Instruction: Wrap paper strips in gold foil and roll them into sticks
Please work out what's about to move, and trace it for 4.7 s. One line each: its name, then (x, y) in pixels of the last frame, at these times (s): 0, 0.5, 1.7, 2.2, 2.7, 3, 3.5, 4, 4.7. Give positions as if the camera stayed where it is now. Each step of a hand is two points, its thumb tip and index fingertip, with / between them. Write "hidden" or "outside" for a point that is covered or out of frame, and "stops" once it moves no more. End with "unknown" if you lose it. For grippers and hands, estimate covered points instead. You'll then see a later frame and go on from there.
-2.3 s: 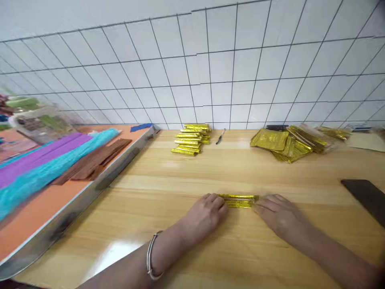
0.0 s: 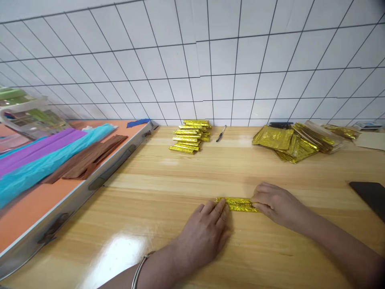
left hand: (230, 231)/(231, 208) (226, 224)/(232, 208) (221, 221)/(232, 209) (222, 216)/(232, 208) (223, 217)/(231, 208) (223, 213)/(229, 206) (224, 205)/(226, 206) (224, 198)/(223, 201) (220, 202)/(219, 202)
right hand: (257, 202)/(255, 207) (264, 221)/(254, 205) (267, 204)/(260, 203) (267, 213)/(258, 203) (268, 212)/(257, 207) (269, 212)/(255, 204) (264, 209)/(259, 210) (258, 198)/(261, 205) (260, 204)/(263, 206)

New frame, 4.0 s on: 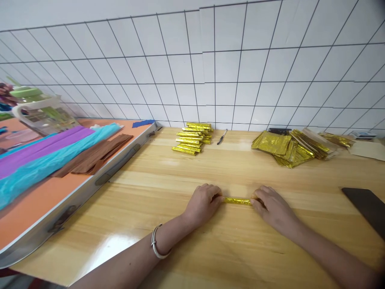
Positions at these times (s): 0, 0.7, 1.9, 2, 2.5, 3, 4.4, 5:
gold foil-wrapped paper strip: (237, 201) (238, 203) (249, 208) (249, 209) (244, 202) (245, 201) (248, 211) (246, 208)
left hand: (222, 198)/(221, 200) (219, 201)/(217, 201) (243, 212)/(241, 214) (242, 210)/(241, 212) (228, 201)/(234, 203) (229, 199)/(233, 200) (236, 213)/(239, 214) (229, 206)/(237, 208)
right hand: (254, 199)/(257, 205) (256, 205)/(259, 206) (254, 209)/(255, 217) (255, 209)/(256, 218) (258, 206)/(253, 208) (263, 207)/(258, 210) (252, 212)/(256, 222) (257, 210)/(253, 214)

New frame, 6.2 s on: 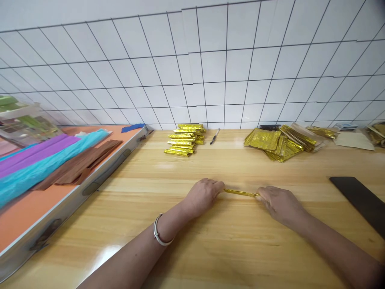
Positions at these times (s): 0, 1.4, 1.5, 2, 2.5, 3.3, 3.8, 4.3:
gold foil-wrapped paper strip: (240, 193) (240, 200) (239, 199) (241, 193) (242, 195) (242, 177) (237, 179) (233, 172)
left hand: (215, 193)/(218, 195) (218, 201)/(231, 200) (219, 200)/(232, 199) (220, 191)/(221, 194) (219, 192)/(220, 195) (232, 193)/(230, 199) (232, 194)/(229, 200) (225, 188)/(224, 196)
right hand: (261, 198)/(265, 205) (256, 203)/(249, 203) (257, 203)/(249, 201) (260, 197)/(262, 202) (261, 199)/(271, 208) (233, 182)/(231, 192) (249, 152)/(244, 162) (228, 174)/(231, 174)

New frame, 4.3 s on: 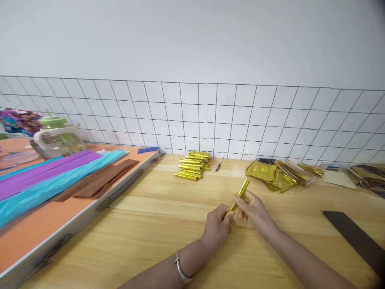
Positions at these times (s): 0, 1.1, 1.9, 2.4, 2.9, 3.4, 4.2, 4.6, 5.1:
gold foil-wrapped paper strip: (239, 197) (233, 214) (236, 210) (235, 209) (234, 204) (234, 208) stops
left hand: (232, 212)/(231, 219) (228, 202)/(225, 195) (226, 199)/(220, 198) (226, 201)/(221, 201) (228, 200)/(222, 200) stops
right hand: (236, 198)/(237, 199) (232, 215)/(233, 224) (238, 207)/(231, 202) (239, 213)/(233, 197) (239, 211)/(234, 200) (240, 210)/(233, 201) stops

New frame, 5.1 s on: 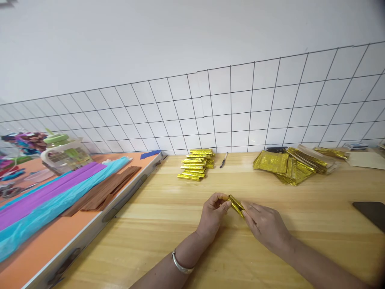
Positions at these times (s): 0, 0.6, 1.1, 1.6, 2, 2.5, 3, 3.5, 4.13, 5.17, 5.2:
gold foil-wrapped paper strip: (239, 209) (240, 210) (239, 210) (239, 211) (238, 208) (239, 207) (242, 199) (240, 193) (247, 202) (241, 218) (241, 218)
left hand: (232, 202)/(229, 200) (233, 203)/(231, 202) (232, 202)/(229, 202) (229, 201)/(227, 202) (227, 199)/(226, 194) (231, 205)/(232, 199) (226, 200)/(226, 193) (222, 198)/(222, 192) (242, 218)/(236, 211) (241, 214)/(239, 216) (241, 214)/(239, 216)
right hand: (248, 213)/(241, 204) (248, 213)/(242, 204) (248, 214)/(241, 206) (243, 218)/(239, 204) (247, 214)/(241, 203) (248, 212)/(242, 201) (254, 202)/(253, 187) (258, 195)/(258, 193) (260, 198)/(258, 196) (253, 212)/(248, 213) (252, 212)/(248, 214)

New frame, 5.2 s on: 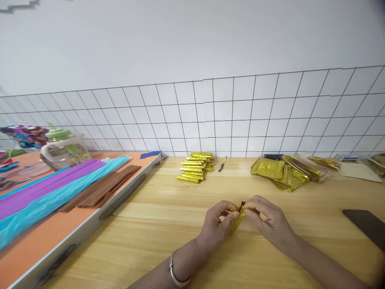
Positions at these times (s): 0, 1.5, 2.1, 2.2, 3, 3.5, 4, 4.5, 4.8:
right hand: (250, 212)/(246, 214) (250, 214)/(245, 214) (250, 216)/(243, 215) (250, 217)/(244, 215) (249, 215)/(246, 218) (249, 216)/(251, 223) stops

